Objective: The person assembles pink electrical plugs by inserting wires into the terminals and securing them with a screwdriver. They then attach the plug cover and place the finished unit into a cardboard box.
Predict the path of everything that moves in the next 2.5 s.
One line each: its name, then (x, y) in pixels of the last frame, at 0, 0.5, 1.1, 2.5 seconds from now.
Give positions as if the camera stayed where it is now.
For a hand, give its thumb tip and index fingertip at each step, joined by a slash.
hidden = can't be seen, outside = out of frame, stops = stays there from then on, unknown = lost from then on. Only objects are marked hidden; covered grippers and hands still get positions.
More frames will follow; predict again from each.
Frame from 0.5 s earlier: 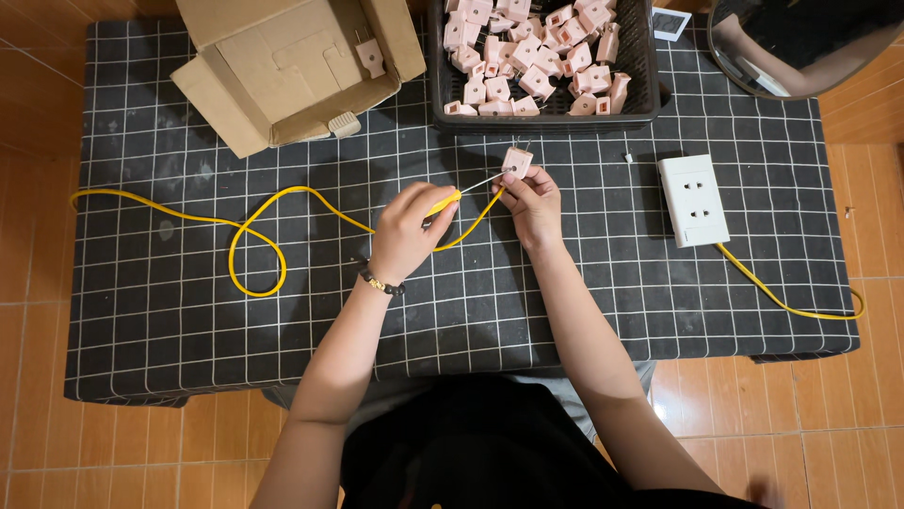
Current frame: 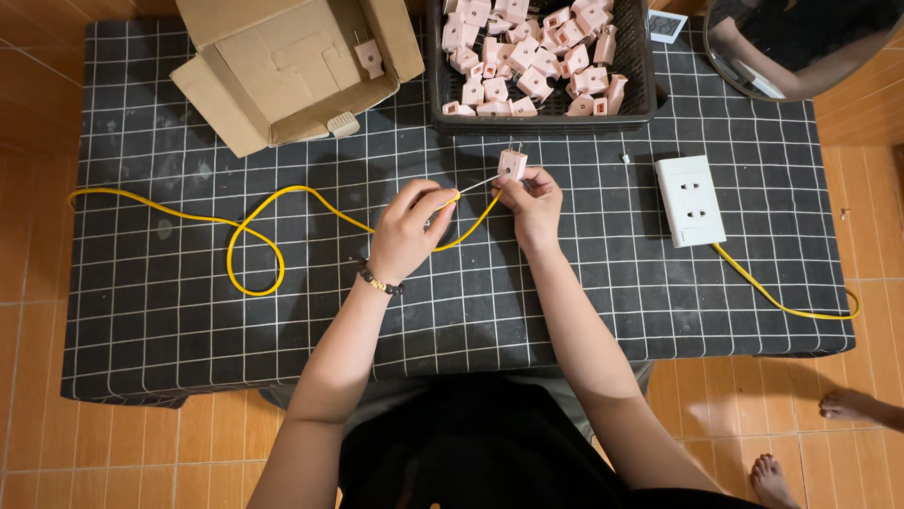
left hand: (450, 202)/(455, 194) (440, 192)/(439, 196) (442, 198)/(442, 193) (439, 196)/(434, 165)

